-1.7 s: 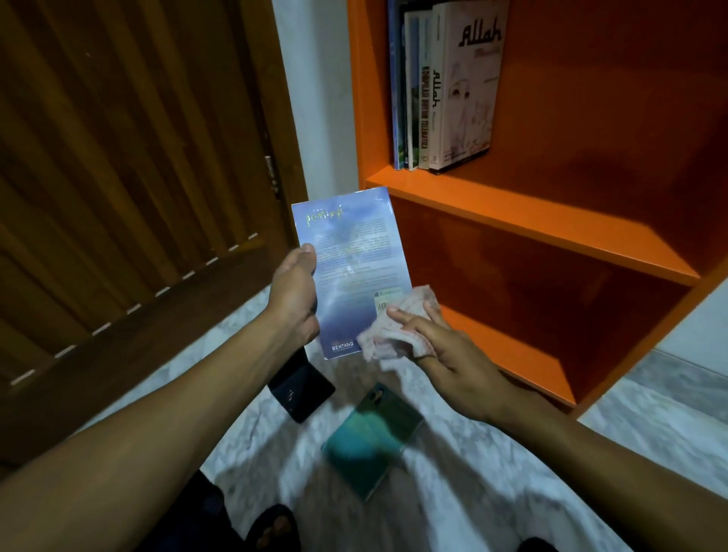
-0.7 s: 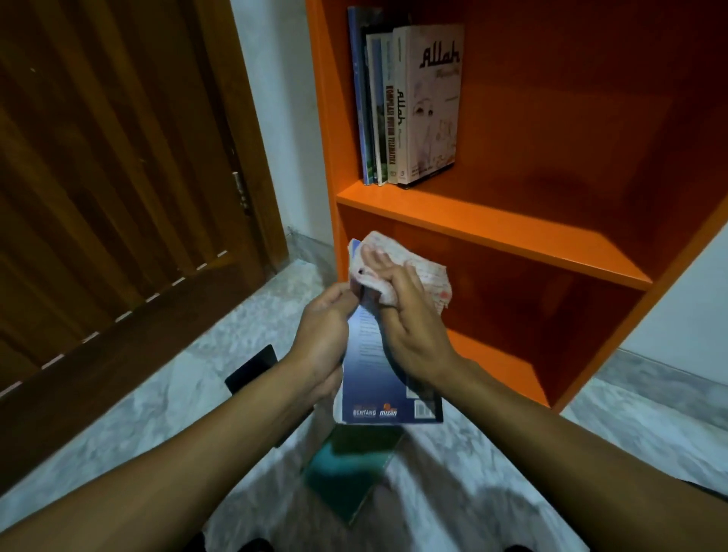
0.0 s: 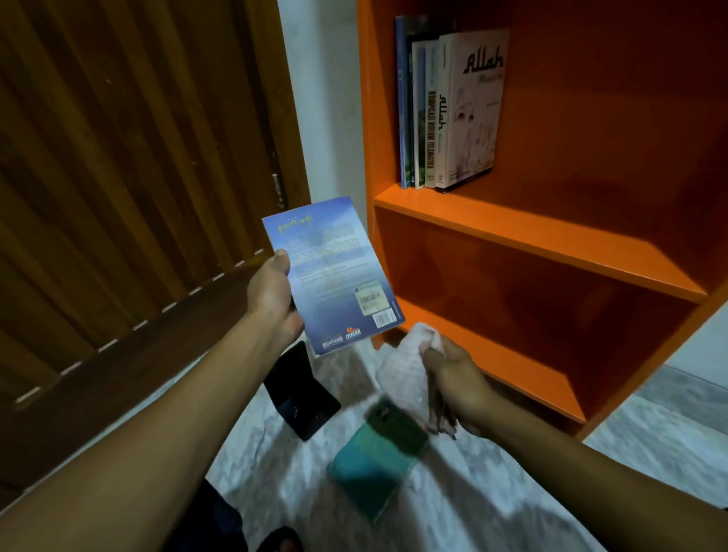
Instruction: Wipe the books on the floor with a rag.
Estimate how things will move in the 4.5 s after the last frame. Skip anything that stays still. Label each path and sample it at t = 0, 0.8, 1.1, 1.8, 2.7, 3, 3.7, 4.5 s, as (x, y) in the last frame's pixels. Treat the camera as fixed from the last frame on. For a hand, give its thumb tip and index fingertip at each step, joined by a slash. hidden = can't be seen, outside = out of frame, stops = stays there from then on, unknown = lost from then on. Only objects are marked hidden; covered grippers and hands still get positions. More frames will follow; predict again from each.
blue Sang Pemimpi paperback: (333, 274) (366, 294) (379, 316) (428, 342) (364, 322) (426, 356) (345, 299) (447, 181)
white rag with pink stripes: (414, 374) (407, 339) (403, 338) (454, 254) (418, 357) (443, 259) (364, 379) (486, 266)
left hand: (290, 251)/(308, 251) (385, 288)/(332, 250) (350, 287)/(329, 261) (390, 286)/(399, 256) (327, 272)/(335, 254) (393, 292)/(403, 274) (301, 262)/(306, 248) (391, 224)/(397, 207)
right hand: (422, 344)/(411, 345) (389, 350)/(387, 336) (384, 347)/(387, 333) (454, 260)/(447, 242) (425, 313)/(417, 333) (453, 271)/(436, 253) (374, 377)/(367, 385) (468, 216)/(474, 233)

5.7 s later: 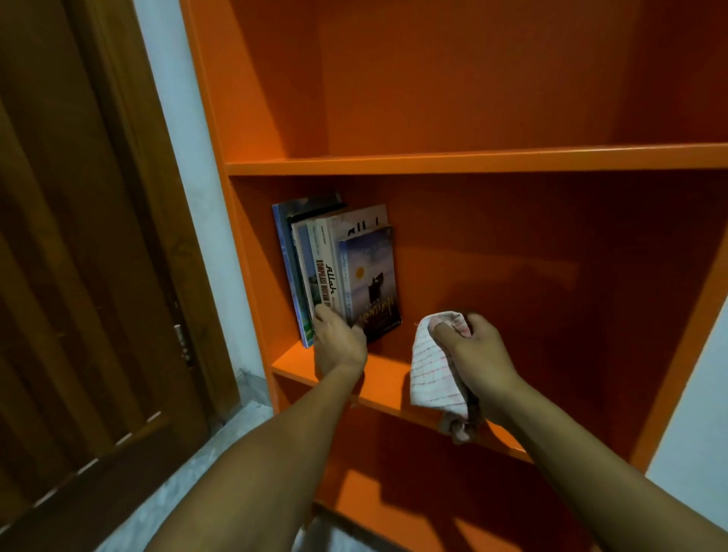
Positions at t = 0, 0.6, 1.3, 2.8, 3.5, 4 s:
blue Sang Pemimpi paperback: (370, 285) (358, 304) stops
white rag with pink stripes: (439, 368) (372, 547) outside outside (426, 475) outside
left hand: (352, 326)/(334, 317) (275, 513)/(262, 502) outside outside/(248, 507) (226, 542)/(246, 536) (220, 525)/(235, 526)
right hand: (433, 324)/(434, 328) (356, 491)/(358, 480) (348, 533)/(351, 520) outside/(319, 547) (434, 460)/(431, 435) outside

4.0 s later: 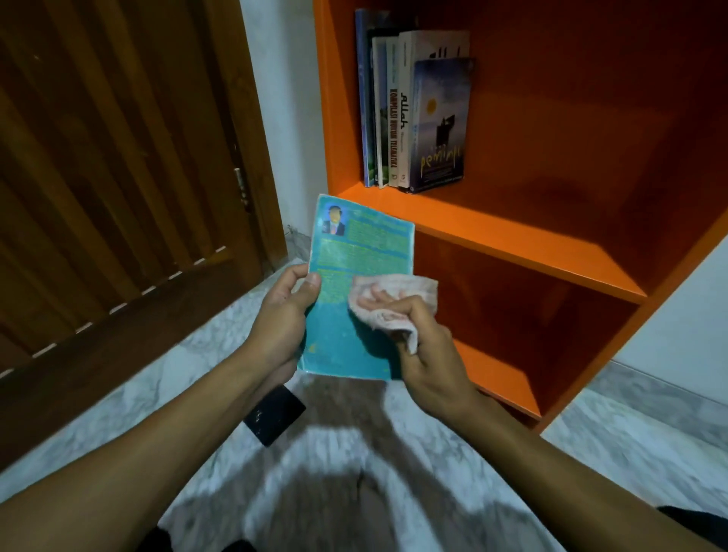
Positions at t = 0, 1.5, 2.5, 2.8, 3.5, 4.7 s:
teal Arbitrase Online book: (357, 289) (295, 280) (330, 320) (316, 316) (359, 331) (307, 308)
white rag with pink stripes: (392, 302) (334, 366) (392, 339) (360, 358) (479, 252) (343, 404)
left hand: (318, 276)/(329, 278) (268, 276)/(276, 276) (347, 290)/(310, 257) (337, 307)/(279, 252) (326, 291)/(330, 272) (275, 273)/(280, 265)
right hand: (396, 326)/(377, 315) (342, 365)/(330, 365) (366, 348)/(374, 310) (343, 361)/(339, 338) (474, 257)/(470, 241) (347, 398)/(333, 383)

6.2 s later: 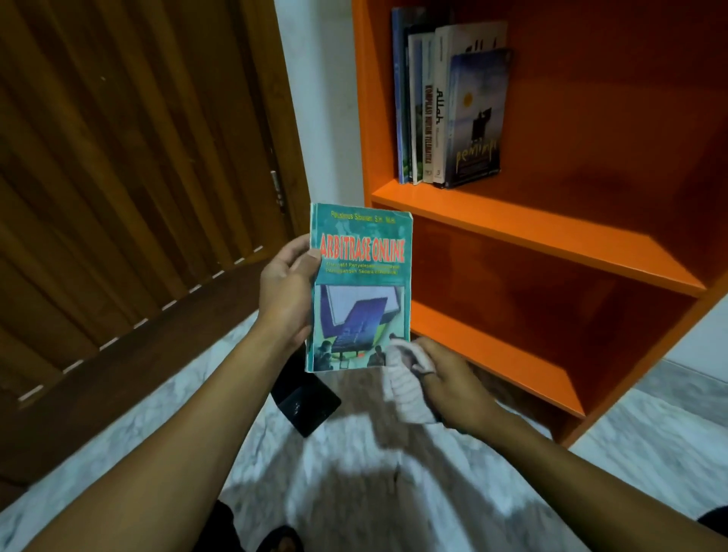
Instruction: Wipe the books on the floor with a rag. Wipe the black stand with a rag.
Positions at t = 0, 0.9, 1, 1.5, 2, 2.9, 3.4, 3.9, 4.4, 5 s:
teal Arbitrase Online book: (359, 288) (474, 114) (480, 97) (491, 113) (490, 120) stops
black L-shaped book stand: (304, 397) hidden hidden hidden hidden (301, 388) (325, 365) (380, 329) (444, 315) (387, 324)
white rag with pink stripes: (408, 380) (537, 154) (551, 146) (559, 166) (528, 206) (392, 360) (407, 336) (448, 268) (392, 284) (417, 266)
left hand: (316, 252)/(323, 241) (433, 154)/(434, 149) (450, 138)/(446, 135) (459, 164)/(458, 153) (421, 182)/(418, 183) (266, 372)/(264, 369) (289, 333)/(292, 346) (319, 272)/(333, 284) (361, 264)/(376, 277) (328, 264)/(348, 271)
right hand: (408, 358)/(402, 362) (539, 110)/(553, 104) (559, 99)/(574, 96) (567, 123)/(569, 143) (526, 170)/(528, 167) (393, 332)/(395, 336) (406, 325)/(394, 330) (452, 260)/(440, 261) (377, 324)/(373, 262) (413, 274)/(406, 242)

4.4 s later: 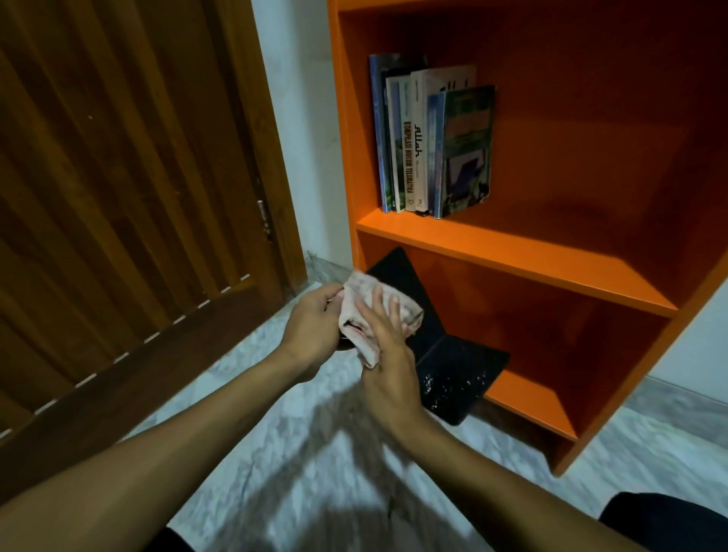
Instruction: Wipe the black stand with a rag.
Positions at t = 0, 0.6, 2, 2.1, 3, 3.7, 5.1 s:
black L-shaped book stand: (430, 341) (373, 353) (378, 326) (358, 322) (382, 349) (361, 362) (349, 335)
white rag with pink stripes: (377, 313) (400, 294) (327, 389) (334, 390) (359, 411) (422, 426) (448, 329)
left hand: (346, 294)/(361, 306) (313, 295)/(334, 300) (318, 274)/(332, 275) (311, 284)/(325, 284) (347, 294)/(359, 299) (315, 304)/(331, 304) (313, 288)/(320, 284)
right hand: (364, 353)/(357, 292) (397, 302)/(390, 271) (330, 388)/(316, 378) (338, 383)/(324, 384) (338, 443)/(307, 403) (427, 391)/(406, 404) (441, 325)/(438, 326)

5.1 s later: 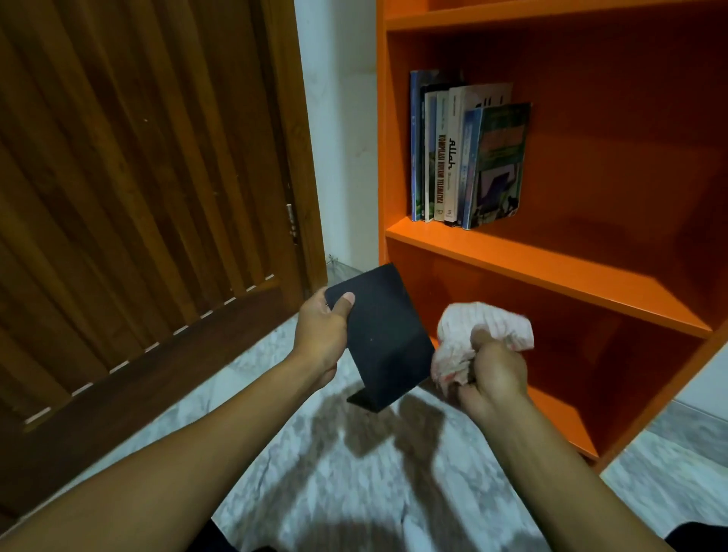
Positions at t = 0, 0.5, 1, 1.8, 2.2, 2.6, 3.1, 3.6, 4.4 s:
black L-shaped book stand: (381, 337) (378, 336) (368, 352) (349, 342) (355, 378) (389, 351) (406, 372) (402, 373) (398, 378)
white rag with pink stripes: (477, 338) (389, 359) (401, 415) (405, 417) (429, 407) (447, 376) (475, 366) (441, 342) (428, 325)
left hand: (349, 290)/(356, 286) (341, 292)/(363, 301) (320, 286)/(344, 295) (299, 294)/(316, 298) (308, 325)/(314, 327) (352, 318)/(376, 313) (380, 339)/(398, 327) (387, 328)/(403, 308) (366, 297)/(392, 333)
right hand: (470, 333)/(466, 334) (361, 383)/(350, 352) (395, 397)/(383, 397) (405, 407)/(389, 400) (415, 380)/(411, 396) (446, 345)/(456, 373) (469, 343)/(455, 349) (413, 367)/(403, 330) (436, 357)/(424, 316)

